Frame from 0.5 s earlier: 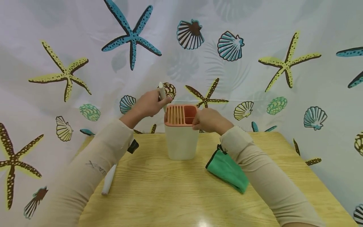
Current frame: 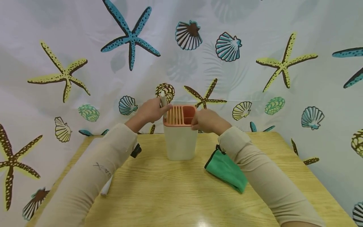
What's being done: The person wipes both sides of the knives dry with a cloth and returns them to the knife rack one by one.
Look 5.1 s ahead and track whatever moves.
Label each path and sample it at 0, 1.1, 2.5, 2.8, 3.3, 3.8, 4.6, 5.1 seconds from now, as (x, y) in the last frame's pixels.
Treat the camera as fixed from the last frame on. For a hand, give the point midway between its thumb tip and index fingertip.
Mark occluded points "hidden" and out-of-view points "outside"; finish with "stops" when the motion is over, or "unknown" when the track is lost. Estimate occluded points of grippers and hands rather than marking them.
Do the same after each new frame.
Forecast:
chef's knife with white handle: (108, 183) (108, 183) (111, 162) (110, 161) (111, 161) (120, 156) (130, 152) (139, 154)
green cloth with black trim: (226, 170) (226, 170) (230, 161) (230, 161) (230, 160) (231, 159) (226, 148) (226, 143)
left hand: (170, 109) (146, 136) (117, 175) (112, 170) (113, 171) (124, 167) (140, 166) (148, 171)
right hand: (192, 128) (194, 122) (220, 161) (220, 160) (221, 159) (222, 158) (230, 143) (227, 132)

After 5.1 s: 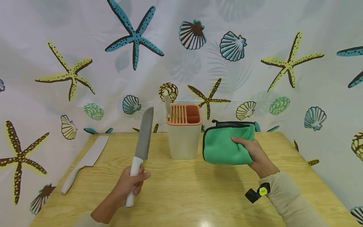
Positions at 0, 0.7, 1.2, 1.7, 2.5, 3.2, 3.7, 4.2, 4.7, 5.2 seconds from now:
chef's knife with white handle: (140, 154) (154, 164) (177, 165) (190, 129) (193, 171) (183, 164) (187, 129) (196, 159) (201, 154) (191, 150)
green cloth with black trim: (228, 144) (215, 145) (201, 145) (187, 168) (210, 125) (227, 127) (187, 166) (204, 131) (210, 117) (224, 117)
left hand: (149, 170) (160, 186) (181, 188) (187, 185) (191, 197) (190, 176) (185, 165) (195, 172) (197, 177) (198, 179)
right hand: (230, 134) (221, 134) (201, 145) (189, 174) (211, 129) (234, 129) (193, 169) (207, 136) (213, 120) (231, 115)

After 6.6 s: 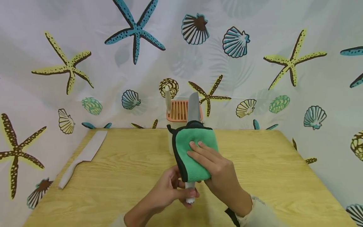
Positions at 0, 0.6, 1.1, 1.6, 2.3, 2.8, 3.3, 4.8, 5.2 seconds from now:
chef's knife with white handle: (194, 115) (195, 125) (199, 160) (204, 154) (198, 149) (192, 142) (187, 133) (195, 125) (200, 163)
green cloth with black trim: (195, 153) (194, 168) (205, 131) (212, 115) (228, 121) (218, 142) (189, 178) (199, 164) (212, 135)
left hand: (198, 178) (195, 177) (203, 183) (202, 188) (198, 185) (196, 178) (189, 169) (197, 177) (206, 186)
right hand: (193, 155) (192, 167) (202, 136) (213, 119) (233, 120) (225, 138) (188, 180) (199, 165) (208, 137)

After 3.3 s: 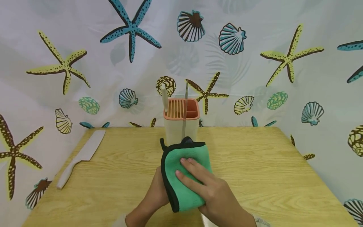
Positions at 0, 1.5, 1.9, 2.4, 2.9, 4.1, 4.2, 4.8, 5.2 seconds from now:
chef's knife with white handle: (184, 131) (192, 122) (197, 161) (194, 108) (196, 154) (200, 157) (200, 156) (184, 140) (189, 139)
green cloth with black trim: (186, 175) (194, 161) (207, 131) (197, 145) (205, 126) (223, 125) (223, 124) (186, 174) (186, 179)
left hand: (186, 167) (194, 175) (203, 183) (198, 173) (198, 181) (200, 186) (199, 186) (191, 168) (193, 169)
right hand: (185, 177) (196, 163) (204, 134) (195, 146) (202, 127) (229, 118) (232, 118) (198, 167) (187, 173)

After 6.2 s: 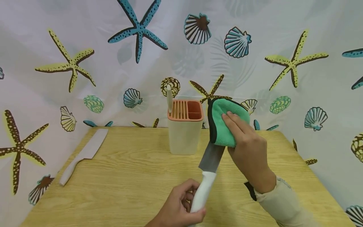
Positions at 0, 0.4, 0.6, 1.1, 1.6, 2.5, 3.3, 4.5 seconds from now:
chef's knife with white handle: (210, 165) (204, 175) (200, 169) (184, 143) (175, 132) (171, 127) (169, 107) (174, 99)
green cloth with black trim: (227, 122) (241, 132) (237, 129) (224, 164) stops
left hand: (205, 196) (194, 203) (192, 197) (187, 169) (181, 156) (175, 146) (181, 106) (177, 83)
right hand: (226, 124) (244, 123) (240, 126) (209, 143) (196, 122) stops

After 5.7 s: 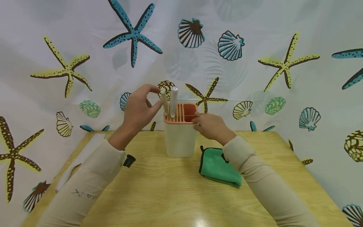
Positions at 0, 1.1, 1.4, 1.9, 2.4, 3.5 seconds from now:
green cloth with black trim: (220, 167) (220, 167) (221, 163) (222, 164) (222, 161) (225, 156)
right hand: (193, 125) (215, 162) (215, 170) (217, 170) (216, 166) (223, 153)

